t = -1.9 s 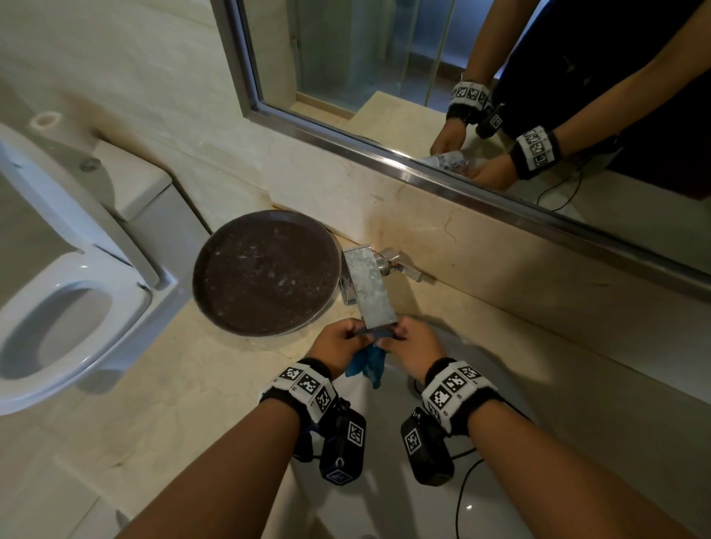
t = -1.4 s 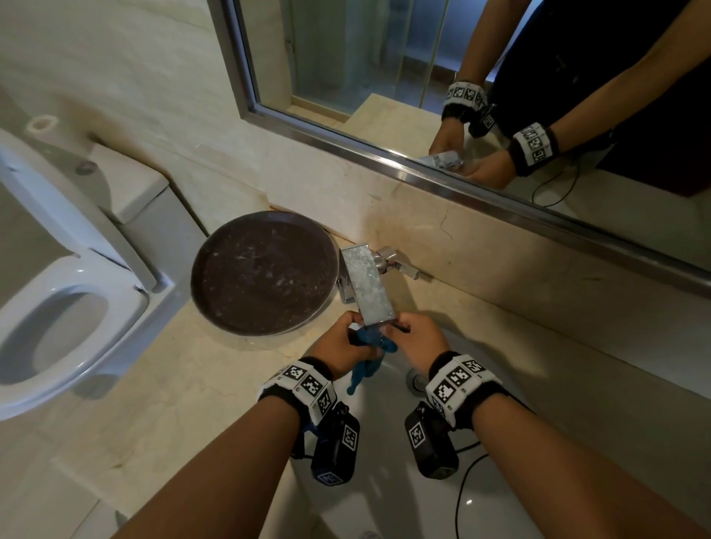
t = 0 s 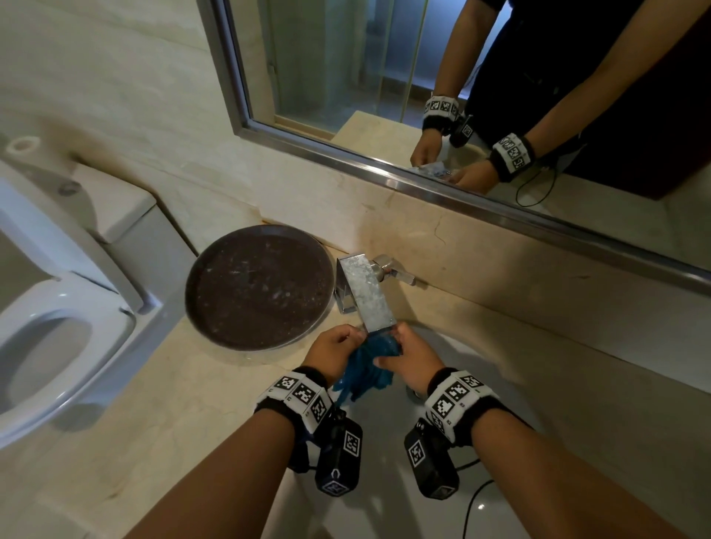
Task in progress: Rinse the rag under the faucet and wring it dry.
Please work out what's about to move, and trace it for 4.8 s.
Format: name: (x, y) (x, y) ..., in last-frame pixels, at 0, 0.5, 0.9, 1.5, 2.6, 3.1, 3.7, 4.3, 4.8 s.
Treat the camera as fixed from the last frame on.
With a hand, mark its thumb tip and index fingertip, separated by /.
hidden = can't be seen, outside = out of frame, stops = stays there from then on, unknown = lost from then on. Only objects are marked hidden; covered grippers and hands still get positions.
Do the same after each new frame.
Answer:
blue rag: (368, 366) (366, 355) (367, 355) (363, 355) (401, 354) (370, 352) (370, 359) (377, 364) (361, 356)
left hand: (361, 333)/(366, 344) (354, 331)/(357, 341) (352, 329)/(360, 333) (348, 325)/(364, 328) (372, 325)/(379, 322) (347, 325)/(363, 327) (339, 336)/(349, 336) (360, 353)/(369, 339) (350, 344)/(348, 331)
right hand: (372, 361)/(376, 336) (383, 332)/(374, 331) (382, 328)/(375, 324) (379, 336)/(376, 324) (425, 326)/(421, 342) (397, 326)/(386, 326) (397, 317)/(379, 316) (396, 349)/(394, 356) (373, 341)/(367, 333)

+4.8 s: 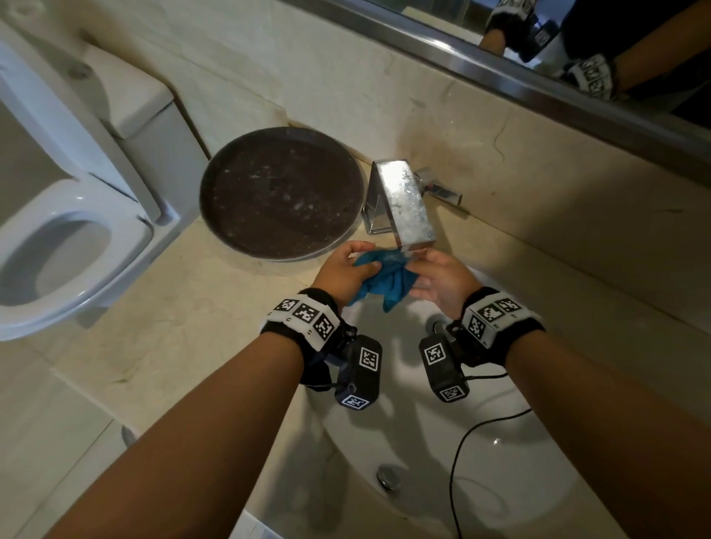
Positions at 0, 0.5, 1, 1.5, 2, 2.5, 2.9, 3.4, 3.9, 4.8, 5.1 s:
blue rag: (388, 278) (400, 277) (403, 278) (390, 278) (388, 270) (427, 279) (430, 280) (407, 279) (398, 281) (385, 272) (392, 276)
left hand: (377, 264)/(375, 249) (391, 257)/(397, 257) (387, 247)/(393, 257) (367, 248)/(373, 249) (362, 248)/(373, 244) (404, 257)/(411, 250) (403, 255)/(413, 251) (377, 245)/(388, 246) (382, 240)/(398, 260) (369, 247)/(383, 248) (396, 282)/(394, 254)
right hand: (403, 262)/(397, 254) (411, 257)/(404, 246) (411, 268)/(408, 251) (412, 255)/(398, 250) (417, 247)/(393, 237) (452, 258)/(435, 250) (452, 261)/(439, 254) (433, 257)/(419, 250) (402, 261)/(385, 258) (399, 254)/(394, 253) (411, 254)/(398, 253)

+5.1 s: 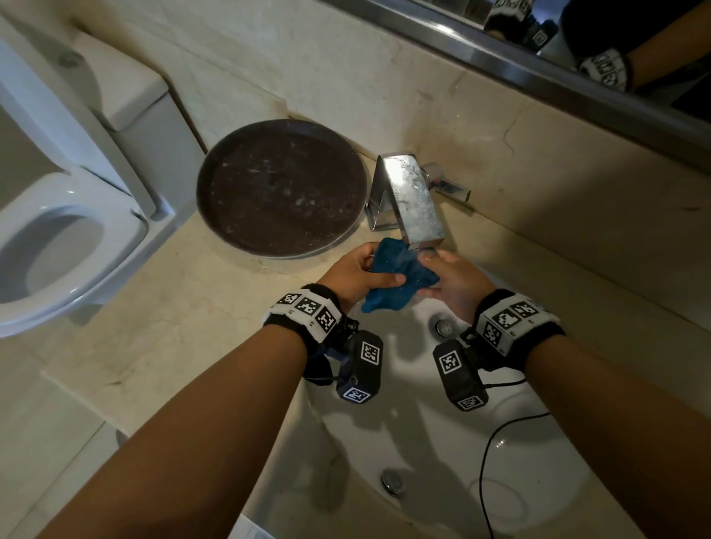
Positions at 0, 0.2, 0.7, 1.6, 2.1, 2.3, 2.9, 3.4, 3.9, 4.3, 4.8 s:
blue rag: (397, 275) (403, 277) (411, 268) (405, 275) (383, 278) (388, 272) (396, 269) (409, 272) (421, 283) (412, 280) (402, 276)
left hand: (401, 281)/(399, 252) (397, 274)/(394, 258) (380, 242)/(396, 244) (380, 246)/(392, 251) (346, 244)/(357, 241) (353, 243)/(363, 242) (390, 253)/(399, 248) (386, 255)/(390, 251) (394, 256)/(403, 256) (406, 265)/(410, 262) (392, 249)/(407, 250)
right hand: (416, 252)/(403, 251) (415, 254)/(406, 251) (431, 249)/(419, 244) (426, 255)/(417, 249) (413, 259)/(407, 253) (421, 257)/(410, 251) (429, 263)/(421, 251) (418, 265)/(421, 254) (425, 264)/(434, 270) (430, 248)/(422, 243) (409, 266)/(404, 250)

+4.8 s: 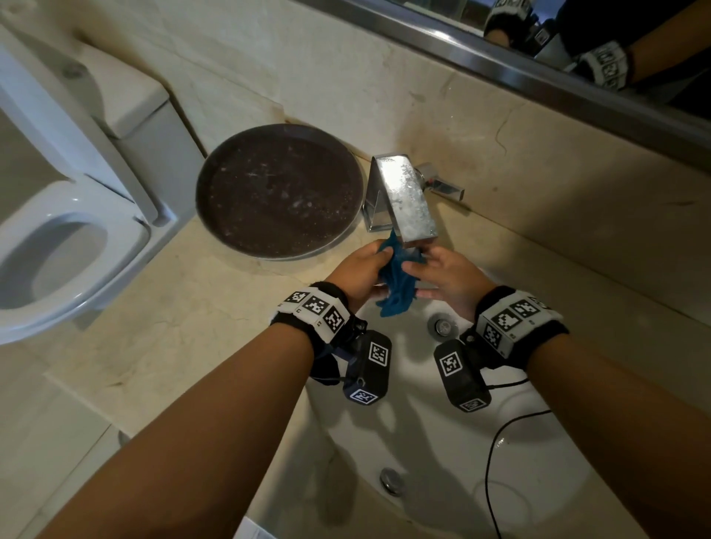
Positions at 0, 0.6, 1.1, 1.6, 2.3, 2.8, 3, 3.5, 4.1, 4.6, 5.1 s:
blue rag: (398, 275) (385, 274) (416, 274) (412, 281) (380, 274) (398, 269) (395, 270) (395, 275) (398, 274) (386, 268) (404, 271)
left hand: (388, 249)/(403, 249) (364, 253)/(377, 255) (394, 261)/(405, 262) (412, 271)/(422, 251) (378, 253)/(372, 263) (377, 242)/(380, 247) (366, 243)/(369, 244) (398, 259)/(405, 260) (385, 261)/(391, 255) (375, 277)/(377, 262) (384, 265)/(383, 258)
right hand: (404, 264)/(399, 249) (420, 246)/(408, 238) (441, 242)/(426, 238) (412, 280)/(401, 261) (401, 253)/(395, 249) (427, 245)/(418, 240) (425, 242)/(416, 239) (409, 269)/(400, 274) (403, 258)/(403, 249) (400, 252)/(394, 244) (418, 249)/(410, 242)

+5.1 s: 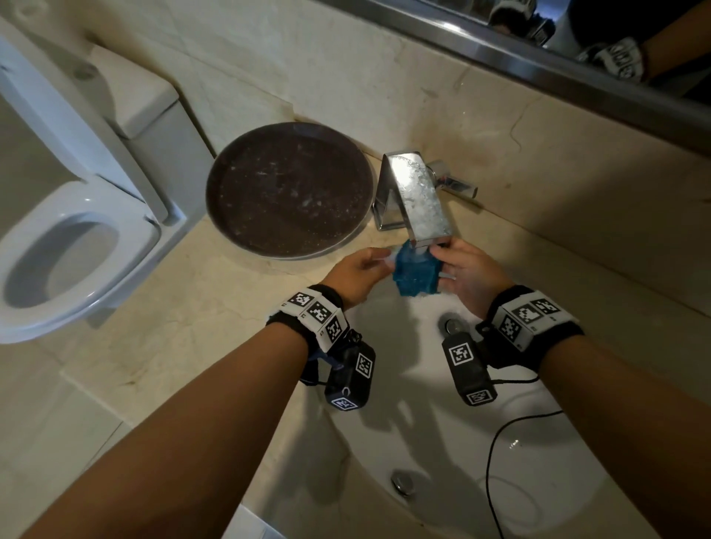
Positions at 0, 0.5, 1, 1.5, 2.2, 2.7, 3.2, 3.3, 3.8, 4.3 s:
blue rag: (416, 270) (422, 273) (412, 277) (422, 275) (413, 265) (416, 299) (469, 310) (462, 314) (490, 316) (474, 277)
left hand: (395, 264)/(393, 257) (384, 244)/(393, 257) (412, 254)/(408, 254) (414, 250)/(421, 248) (405, 246)/(406, 242) (424, 280)/(423, 275) (445, 302)/(452, 282) (431, 289)/(440, 284) (464, 284)/(455, 302) (471, 225)/(481, 230)
right hand: (429, 248)/(421, 241) (446, 251)/(438, 247) (429, 252)/(416, 238) (473, 206)/(476, 182) (464, 220)/(469, 182) (458, 279)/(450, 250) (530, 279)/(530, 286) (541, 289)/(538, 301) (573, 298)/(580, 287) (534, 303)/(535, 277)

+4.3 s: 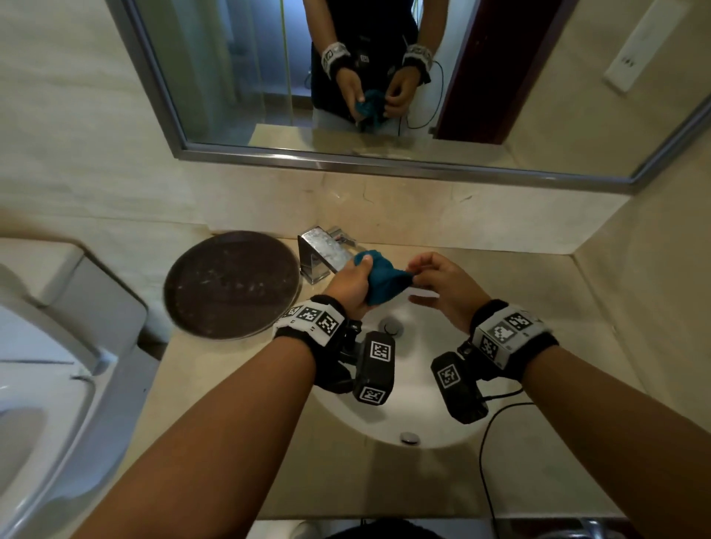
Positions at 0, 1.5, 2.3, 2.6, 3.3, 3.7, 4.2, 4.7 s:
blue rag: (383, 279) (368, 282) (379, 294) (371, 283) (379, 287) (374, 286) (369, 288) (382, 284)
left hand: (369, 255)/(375, 255) (365, 260)/(378, 265) (374, 263)/(376, 271) (363, 259)/(371, 266) (376, 295)/(375, 278) (371, 291)/(366, 285) (365, 291)/(362, 296) (376, 286)/(375, 276)
right hand: (413, 277)/(407, 265) (366, 300)/(365, 307) (366, 281)/(357, 295) (365, 298)/(371, 303) (369, 296)/(369, 291) (379, 294)/(374, 297) (377, 292)/(370, 291) (368, 287)/(374, 301)

